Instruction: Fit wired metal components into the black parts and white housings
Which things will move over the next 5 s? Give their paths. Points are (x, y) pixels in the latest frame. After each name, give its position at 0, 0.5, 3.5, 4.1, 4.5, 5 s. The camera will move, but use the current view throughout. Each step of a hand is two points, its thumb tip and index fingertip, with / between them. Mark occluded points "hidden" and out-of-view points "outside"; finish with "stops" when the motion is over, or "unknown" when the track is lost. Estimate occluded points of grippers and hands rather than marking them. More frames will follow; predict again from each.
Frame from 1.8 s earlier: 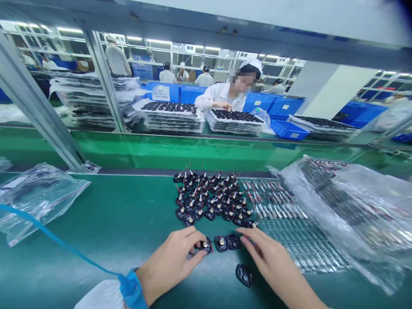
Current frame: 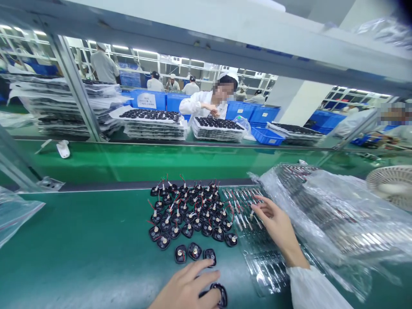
black plastic part: (209, 257) (216, 275) (210, 247) stops
black plastic part: (220, 296) (223, 304) (218, 286) (215, 281) stops
wired metal component: (252, 213) (250, 218) (211, 244) stops
wired metal component: hidden hidden (263, 226) (223, 276) (225, 276) hidden
left hand: (222, 306)/(215, 297) outside (223, 298)/(223, 282) outside/(225, 290) stops
right hand: (252, 204)/(254, 197) (251, 218)/(252, 216) (265, 222)/(267, 218) (224, 273)/(226, 277) (225, 277)/(223, 282) (232, 278)/(220, 292)

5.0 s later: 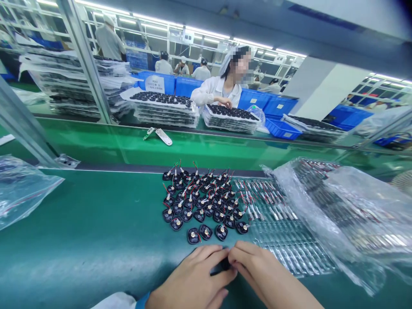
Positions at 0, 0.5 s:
black plastic part: (225, 263) (228, 251)
left hand: (226, 296)/(238, 273) (227, 291)/(229, 271)
right hand: (242, 261)/(230, 272) (234, 245)/(227, 253)

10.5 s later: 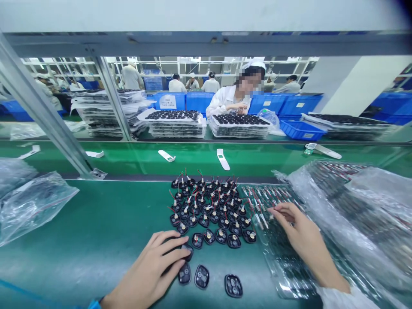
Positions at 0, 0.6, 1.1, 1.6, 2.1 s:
wired metal component: (271, 214) (275, 228) (241, 282) (235, 283) hidden
left hand: (181, 259)/(193, 254) (184, 260)/(190, 256) outside/(213, 301) outside/(228, 301) outside/(227, 303)
right hand: (271, 209)/(274, 211) (277, 227)/(279, 229) (245, 284)/(245, 288) (246, 292)/(232, 294) (263, 299)/(229, 297)

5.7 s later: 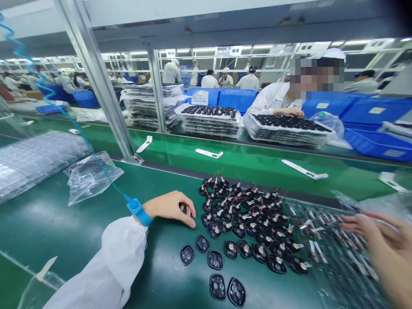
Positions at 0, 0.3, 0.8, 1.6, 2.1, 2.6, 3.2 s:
black plastic part: (202, 244) (205, 245) (208, 251) (208, 252) (207, 255) (210, 258) hidden
black plastic part: (215, 260) (215, 260) (215, 260) (215, 260) (215, 260) (215, 260) (205, 260)
wired metal component: hidden hidden hidden (356, 262) hidden hidden (210, 266)
left hand: (196, 227)/(193, 219) (204, 253)/(202, 240) (209, 259)/(206, 248) (208, 261)/(201, 249) (207, 264)/(210, 251) (207, 268)/(217, 261) (208, 279)/(215, 259)
right hand: (352, 217)/(358, 216) (377, 221)/(393, 213) (366, 219)/(394, 210) (349, 256)/(346, 252) unknown

